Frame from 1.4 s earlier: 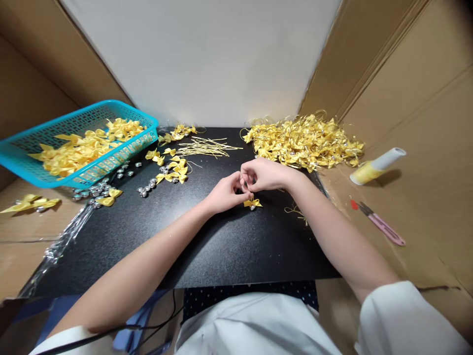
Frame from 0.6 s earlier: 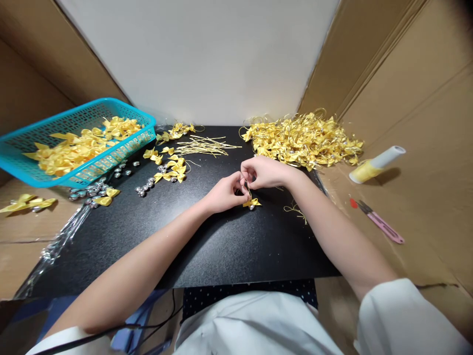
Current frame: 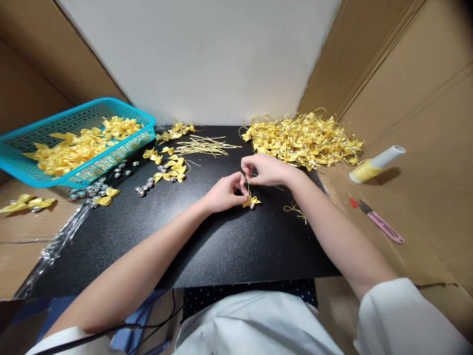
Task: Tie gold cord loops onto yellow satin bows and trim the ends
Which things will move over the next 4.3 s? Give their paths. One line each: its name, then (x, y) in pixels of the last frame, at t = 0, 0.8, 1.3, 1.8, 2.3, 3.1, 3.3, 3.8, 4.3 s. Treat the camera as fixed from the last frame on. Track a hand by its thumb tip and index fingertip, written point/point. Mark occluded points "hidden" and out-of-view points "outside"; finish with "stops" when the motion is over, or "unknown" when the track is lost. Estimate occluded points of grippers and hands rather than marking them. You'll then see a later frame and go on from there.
pink thread snips: (379, 222) (379, 222) (384, 216) (268, 201) (264, 202) (265, 200) stops
length of gold cord: (249, 187) (260, 177) (260, 177) (258, 177) stops
left hand: (249, 199)/(241, 189) (247, 198)/(247, 199) (251, 202)/(252, 199) (251, 203)/(252, 199) (250, 203)/(252, 200) (250, 205)/(254, 198) stops
right hand: (252, 180)/(250, 177) (304, 186)/(306, 182) (385, 219)/(383, 218) (271, 203)/(276, 207) (266, 201)/(274, 205) (266, 199)/(273, 203) (266, 198)/(272, 202) stops

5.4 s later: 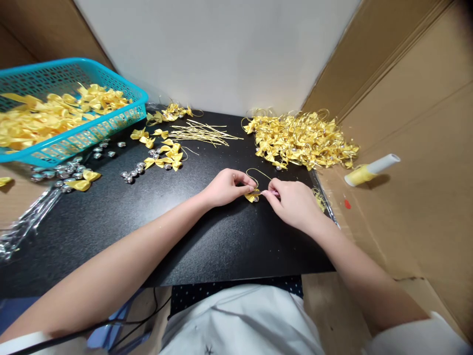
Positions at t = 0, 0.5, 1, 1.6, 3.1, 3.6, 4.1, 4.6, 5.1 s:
yellow satin bow with silver bell: (253, 196) (253, 197) (252, 196) (252, 198) (258, 178) (260, 183) stops
pink thread snips: (271, 193) (282, 190) (366, 213) (381, 220) stops
length of gold cord: (259, 172) (264, 174) (257, 171) (246, 170) (261, 168) stops
left hand: (255, 190)/(255, 189) (253, 187)/(253, 186) (242, 178)/(235, 176) (233, 173)/(230, 170) (252, 185)/(245, 189) (254, 182)/(247, 193) (256, 186)/(249, 192) stops
right hand: (266, 190)/(270, 194) (285, 190)/(289, 197) (365, 214)/(365, 218) (252, 190)/(251, 194) (261, 183)/(260, 189) (267, 183)/(274, 197) (262, 185)/(264, 197) (267, 184)/(273, 197) (265, 183)/(268, 195)

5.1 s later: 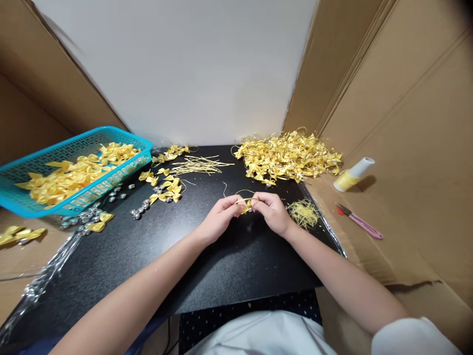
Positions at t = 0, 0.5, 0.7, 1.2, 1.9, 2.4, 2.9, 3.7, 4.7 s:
yellow satin bow with silver bell: (247, 204) (248, 207) (254, 208) (260, 211) (265, 216) (265, 214) (271, 218) stops
pink thread snips: (361, 222) (361, 221) (361, 221) (306, 227) (284, 224) (303, 223) (340, 229) (291, 223) (289, 224)
left hand: (246, 205)/(241, 214) (244, 207)/(242, 214) (250, 208)/(249, 215) (257, 211)/(254, 221) (264, 216)/(260, 227) (263, 214)/(257, 226) (270, 224)/(266, 230) stops
right hand: (252, 202)/(257, 213) (319, 208)/(321, 207) (357, 223)/(362, 224) (308, 232)/(300, 229) (285, 229)/(280, 229) (305, 229)/(299, 225) (322, 225)/(330, 225) (298, 234)/(287, 228) (290, 228)/(286, 234)

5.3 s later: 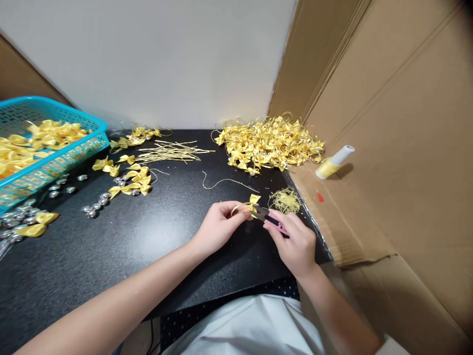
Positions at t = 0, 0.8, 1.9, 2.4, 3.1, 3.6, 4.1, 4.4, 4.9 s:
yellow satin bow with silver bell: (252, 204) (254, 206) (255, 208) (238, 202) (236, 199) (256, 171) (256, 171) hidden hidden
pink thread snips: (271, 220) (269, 216) (324, 200) (334, 209) stops
left hand: (251, 212)/(250, 221) (253, 212)/(254, 222) (251, 212)/(250, 220) (236, 204)/(234, 211) (239, 203)/(234, 210) (236, 208)/(235, 211) (228, 197)/(225, 202) (195, 181)/(197, 175) (192, 180)/(189, 173)
right hand: (267, 225)/(267, 213) (269, 223)/(268, 212) (307, 198)/(309, 193) (242, 200)/(249, 209) (240, 199)/(245, 210) (262, 173)/(265, 181) (268, 160)/(267, 159) (237, 177)/(235, 177) (222, 188)/(223, 183)

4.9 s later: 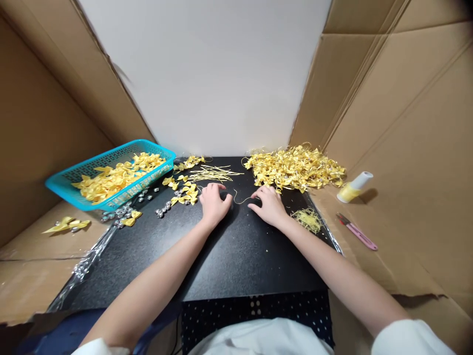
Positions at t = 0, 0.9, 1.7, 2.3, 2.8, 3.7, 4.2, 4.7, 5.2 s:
left hand: (226, 195)/(225, 189) (245, 195)/(239, 208) (237, 188)/(237, 197) (249, 205)/(249, 203) (247, 199)/(245, 204) (245, 198)/(245, 201) (241, 202)/(240, 209) (238, 201)/(236, 208) (238, 201)/(236, 208)
right hand: (249, 203)/(250, 199) (247, 188)/(245, 191) (246, 201)/(247, 204) (247, 198)/(247, 202) (245, 202)/(247, 201) (244, 201)/(248, 203) (247, 199)/(248, 203) (247, 200)/(248, 204) (245, 203)/(246, 205)

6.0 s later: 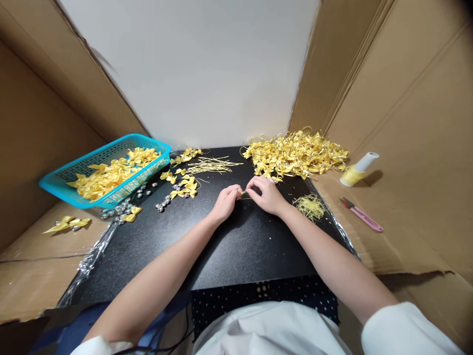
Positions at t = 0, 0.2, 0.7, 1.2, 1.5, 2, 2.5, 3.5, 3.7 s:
length of gold cord: (244, 193) (244, 193) (245, 194) (244, 192) (245, 191) (245, 182) (248, 197) (244, 198) (244, 198)
left hand: (239, 193)/(236, 200) (239, 193)/(236, 200) (241, 195)/(236, 200) (241, 190)/(240, 197) (243, 188)/(242, 196) (236, 181)/(227, 193) (249, 190)/(250, 194) (241, 191)/(242, 198) (241, 191)/(242, 198)
right hand: (247, 189)/(249, 194) (247, 190)/(248, 194) (246, 189)/(248, 195) (247, 190)/(248, 193) (247, 188)/(247, 191) (256, 179)/(257, 182) (250, 186)/(250, 191) (245, 190)/(246, 193) (246, 189)/(247, 192)

